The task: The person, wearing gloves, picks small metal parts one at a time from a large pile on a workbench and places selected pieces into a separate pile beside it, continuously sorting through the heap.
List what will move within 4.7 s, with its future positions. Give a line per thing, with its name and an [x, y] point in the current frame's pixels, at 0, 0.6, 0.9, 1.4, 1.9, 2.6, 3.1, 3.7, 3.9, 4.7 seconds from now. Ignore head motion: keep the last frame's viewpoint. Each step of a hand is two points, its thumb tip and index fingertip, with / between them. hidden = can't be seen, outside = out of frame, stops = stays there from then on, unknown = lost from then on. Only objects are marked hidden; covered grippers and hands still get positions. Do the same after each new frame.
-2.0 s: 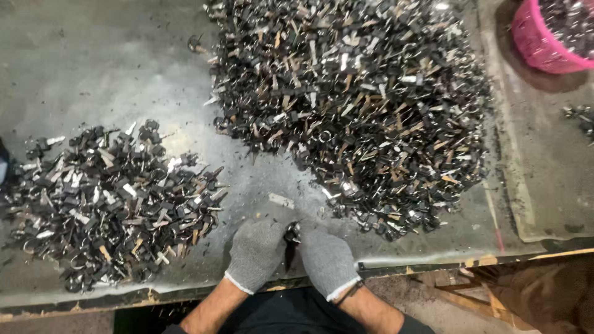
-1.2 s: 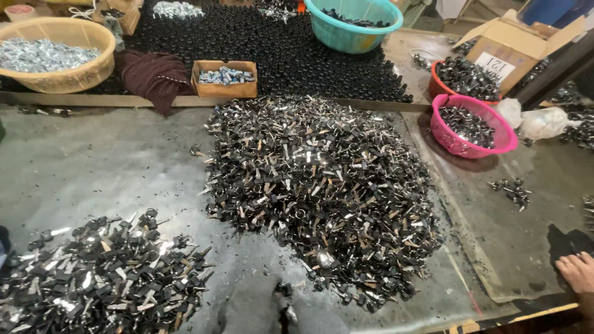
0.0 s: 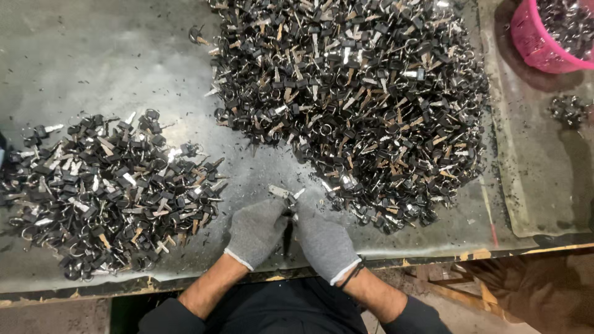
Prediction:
black-headed keys on ring: [291, 200] [292, 212] [291, 208] [290, 207] [287, 205] [290, 216] [282, 210] [224, 194] stops
small metal trimming blade: [295, 216] [302, 220] [294, 222] [297, 219] hidden hidden [299, 218] [299, 225] [313, 211] [302, 216]
left hand: [286, 220]/[286, 211] [284, 221]/[288, 208] [281, 219]/[281, 216] [282, 224]/[283, 216] [279, 223]/[289, 207] [279, 225]/[287, 212] [277, 221]/[274, 221] [311, 185]/[312, 178] [297, 209]/[294, 200] [288, 221]/[286, 212]
right hand: [303, 229]/[307, 210] [304, 232]/[308, 222] [305, 229]/[307, 213] [295, 233]/[301, 203] [303, 229]/[304, 222] [306, 232]/[310, 223] [298, 232]/[299, 211] [301, 240]/[312, 228] [311, 226]/[324, 213] [300, 228]/[307, 213]

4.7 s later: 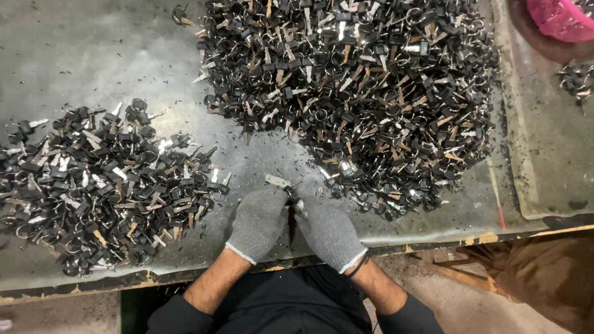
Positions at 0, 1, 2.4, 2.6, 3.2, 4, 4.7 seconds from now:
black-headed keys on ring: [291, 192] [294, 196] [286, 197] [285, 203] [286, 203] [287, 211] [289, 186]
small metal trimming blade: [300, 205] [296, 203] hidden [292, 209] [293, 217] [294, 228] hidden
left hand: [286, 211]/[283, 202] [283, 208]/[287, 197] [278, 212]/[286, 199] [277, 213]/[283, 198] [277, 212]/[284, 194] [276, 213]/[294, 195] [282, 207]/[281, 201]
right hand: [298, 218]/[305, 202] [299, 213]/[309, 207] [301, 219]/[304, 213] [291, 217]/[299, 204] [297, 229]/[301, 212] [303, 239]/[304, 229] [299, 213]/[302, 201]

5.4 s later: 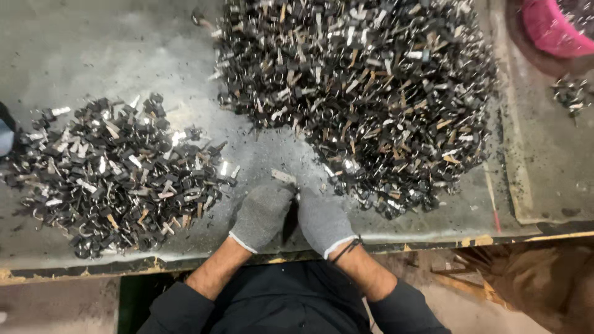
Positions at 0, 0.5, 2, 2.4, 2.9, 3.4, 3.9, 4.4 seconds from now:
black-headed keys on ring: hidden hidden hidden hidden [268, 142] [296, 187] [295, 186] [296, 180]
small metal trimming blade: hidden [303, 194] [293, 199] [293, 210] [297, 212] [304, 199] [295, 194] [296, 192]
left hand: [287, 204]/[287, 196] [283, 205]/[288, 188] [281, 207]/[276, 207] [212, 163]/[223, 145] [272, 141]/[269, 140] [285, 198]/[283, 187] [284, 196]/[286, 186] [285, 198]/[289, 185]
right hand: [308, 205]/[311, 196] [295, 206]/[303, 198] [291, 208]/[297, 196] [294, 223]/[303, 212] [299, 225]/[306, 218] [299, 208]/[307, 203] [300, 204]/[311, 203] [302, 204]/[307, 199]

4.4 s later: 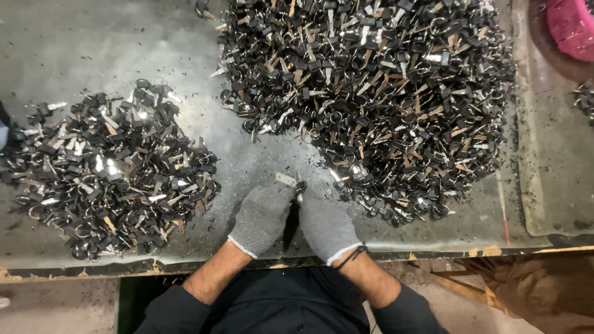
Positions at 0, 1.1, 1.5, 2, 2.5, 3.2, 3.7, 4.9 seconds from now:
black-headed keys on ring: [301, 186] [304, 188] [301, 189] [300, 189] [300, 200] [256, 187] [222, 176] [222, 176]
black-headed keys on ring: hidden hidden hidden hidden hidden [251, 125] [297, 189] [308, 192]
small metal trimming blade: [300, 198] hidden hidden hidden [308, 212] [296, 206] [309, 206] [300, 213]
left hand: [288, 204]/[293, 191] [289, 202]/[292, 191] [288, 203]/[292, 194] [285, 207]/[299, 190] [288, 208]/[288, 201] [255, 123]/[251, 124] [289, 199]/[290, 178] [309, 197]/[319, 181]
right hand: [306, 210]/[311, 205] [310, 214]/[312, 203] [312, 206]/[319, 205] [307, 212]/[309, 206] [316, 227]/[321, 219] [294, 217]/[298, 202] [305, 213]/[314, 193] [304, 226]/[312, 217]

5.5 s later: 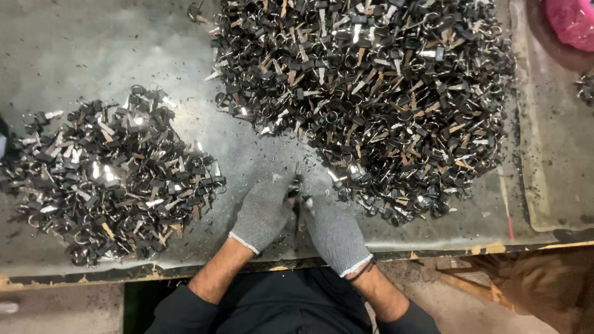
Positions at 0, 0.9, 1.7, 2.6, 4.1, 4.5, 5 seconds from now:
black-headed keys on ring: [296, 185] [295, 186] [304, 188] [300, 195] [211, 149] stops
left hand: [290, 201]/[291, 182] [289, 204]/[291, 195] [285, 204]/[291, 188] [290, 209]/[290, 204] [290, 206]/[291, 197] [291, 204]/[286, 199] [287, 202]/[286, 179]
right hand: [306, 211]/[317, 199] [314, 204]/[319, 200] [301, 213]/[306, 204] [303, 208]/[317, 209] [310, 211]/[311, 203] [311, 211]/[318, 203] [307, 216]/[314, 209]

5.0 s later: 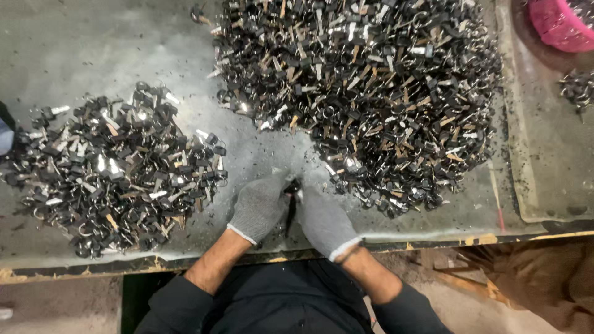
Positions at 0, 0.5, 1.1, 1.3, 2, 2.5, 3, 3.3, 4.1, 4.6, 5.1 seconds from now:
black-headed keys on ring: [293, 186] [295, 179] [299, 180] [294, 181] [301, 177] [303, 178] [300, 191] [297, 190] [299, 185] [297, 185] [305, 186]
small metal trimming blade: [300, 194] [303, 195] [306, 196] [308, 196] [307, 191] [307, 196] [307, 201] [299, 202] [308, 200] [314, 200] [322, 198]
left hand: [287, 193]/[286, 171] [288, 193]/[284, 187] [293, 190]/[294, 183] [290, 193]/[290, 173] [289, 199]/[291, 186] [285, 199]/[293, 182] [286, 200]/[284, 194] [285, 203]/[288, 190] [289, 198]/[285, 193] [286, 200]/[285, 195] [287, 198]/[289, 187]
right hand: [306, 207]/[312, 201] [308, 202]/[312, 195] [304, 204]/[308, 197] [310, 206]/[318, 203] [308, 200]/[317, 198] [308, 205]/[312, 197] [310, 217]/[318, 213] [294, 210]/[306, 207] [304, 208]/[312, 196] [313, 206]/[320, 208] [321, 210]/[330, 209]

